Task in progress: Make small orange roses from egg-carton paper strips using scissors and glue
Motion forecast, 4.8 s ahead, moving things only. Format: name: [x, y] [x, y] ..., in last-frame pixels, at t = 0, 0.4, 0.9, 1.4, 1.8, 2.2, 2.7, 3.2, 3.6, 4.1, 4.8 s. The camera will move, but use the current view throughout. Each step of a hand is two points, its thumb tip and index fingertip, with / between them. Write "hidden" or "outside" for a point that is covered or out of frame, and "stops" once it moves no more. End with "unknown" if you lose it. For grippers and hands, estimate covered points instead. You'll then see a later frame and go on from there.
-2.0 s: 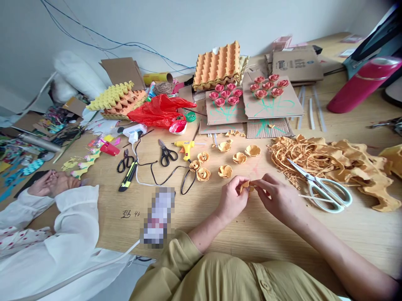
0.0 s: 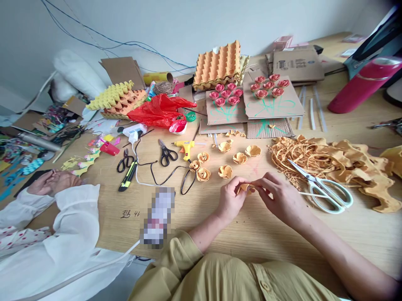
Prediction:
orange four-petal egg-carton piece: [247, 188] [247, 187] [247, 189] [247, 189] [247, 188] [246, 187] [245, 187] [244, 186] [240, 181] [247, 186] [245, 189]
left hand: [250, 187]/[251, 185] [250, 186]/[250, 186] [253, 185]/[249, 186] [252, 185]/[249, 186] [252, 185]/[249, 185] [253, 185]/[249, 186] [252, 185]/[248, 185] [250, 185]/[246, 184] [246, 181]/[245, 177] [252, 190]/[250, 179] [245, 190]/[249, 179]
right hand: [257, 187]/[252, 186] [257, 187]/[252, 187] [257, 187]/[253, 189] [256, 188]/[253, 189] [256, 188]/[250, 186] [256, 187]/[250, 186] [256, 187]/[252, 188] [256, 186]/[251, 185] [261, 183]/[260, 186] [256, 186]/[251, 185] [256, 187]/[250, 186]

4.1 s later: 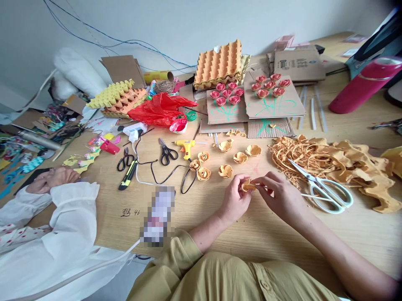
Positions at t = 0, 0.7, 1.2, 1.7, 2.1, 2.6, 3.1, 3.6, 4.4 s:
left hand: [252, 190]/[251, 179] [245, 189]/[249, 179] [248, 187]/[248, 183] [250, 185]/[249, 186] [250, 187]/[251, 188] [250, 185]/[251, 187] stops

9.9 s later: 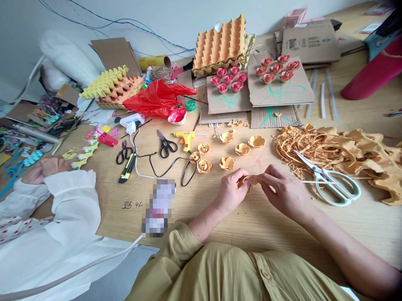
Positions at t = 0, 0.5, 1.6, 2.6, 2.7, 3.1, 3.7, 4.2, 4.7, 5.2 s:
orange four-petal egg-carton piece: [245, 181] [244, 181] [245, 181] [246, 180] [246, 180] [246, 179] [247, 179] [249, 177] [251, 177] [254, 177]
thin wooden skewer: [286, 180] [286, 181] [286, 180] [287, 183] [287, 183] [286, 182] [287, 182] [291, 180] [295, 181] [296, 177]
left hand: [251, 180]/[251, 182] [251, 179]/[254, 180] [251, 179]/[254, 180] [252, 178]/[255, 178] [251, 179]/[254, 179] [252, 178]/[252, 177] [254, 177]/[252, 176] [256, 183]/[255, 172] [259, 183]/[253, 172] [260, 185]/[252, 173]
right hand: [261, 181]/[252, 179] [261, 180]/[254, 179] [261, 180]/[254, 180] [261, 179]/[255, 180] [261, 180]/[255, 181] [261, 178]/[254, 178] [260, 179]/[253, 178] [260, 177]/[255, 173] [268, 175]/[263, 174] [270, 172]/[268, 171]

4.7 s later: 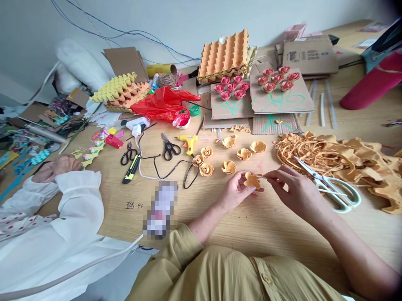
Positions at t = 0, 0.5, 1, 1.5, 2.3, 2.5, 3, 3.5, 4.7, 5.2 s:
orange four-petal egg-carton piece: [252, 181] [255, 182] [261, 180] [259, 145] stops
thin wooden skewer: [295, 186] [296, 182] [296, 179] [297, 148] [296, 149] [286, 187] [274, 195] [279, 194] [295, 186] [295, 185]
left hand: [260, 186]/[254, 176] [261, 189]/[253, 177] [262, 191]/[253, 177] [262, 193]/[255, 178] [262, 192]/[256, 179] [257, 185]/[253, 180] [250, 182]/[247, 184] [249, 182]/[246, 181] [267, 202]/[268, 206] [237, 166]/[241, 166]
right hand: [269, 179]/[264, 178] [271, 177]/[269, 176] [268, 174]/[272, 178] [264, 140]/[265, 144] [267, 142]/[267, 146] [261, 181]/[266, 184] [279, 200]/[275, 199] [295, 205]/[292, 203] [308, 198]/[308, 197] unknown

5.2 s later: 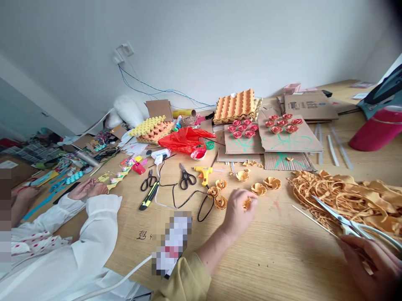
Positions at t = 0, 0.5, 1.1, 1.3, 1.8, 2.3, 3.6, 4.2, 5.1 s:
thin wooden skewer: [322, 229] [321, 228] [341, 227] [325, 226] [287, 218] [298, 216] [304, 215] [300, 216] [294, 215]
orange egg-carton petal cup: [242, 175] [244, 173] [248, 183] [278, 222] [282, 232] [294, 230] [300, 229] [296, 231] [273, 227]
orange egg-carton petal cup: [246, 204] [246, 201] [246, 201] [246, 201] [246, 201] [248, 201] [241, 187] stops
orange egg-carton petal cup: hidden hidden [243, 174] [243, 174] [243, 174] [243, 174] [247, 172] [256, 205] [253, 203]
left hand: [254, 201]/[258, 201] [242, 179]/[244, 180] [250, 187]/[253, 188] [271, 231]/[276, 232] [274, 238]/[278, 238] [258, 213]/[249, 189] [246, 176]/[249, 169] [258, 212]/[261, 201] [278, 230]/[283, 224]

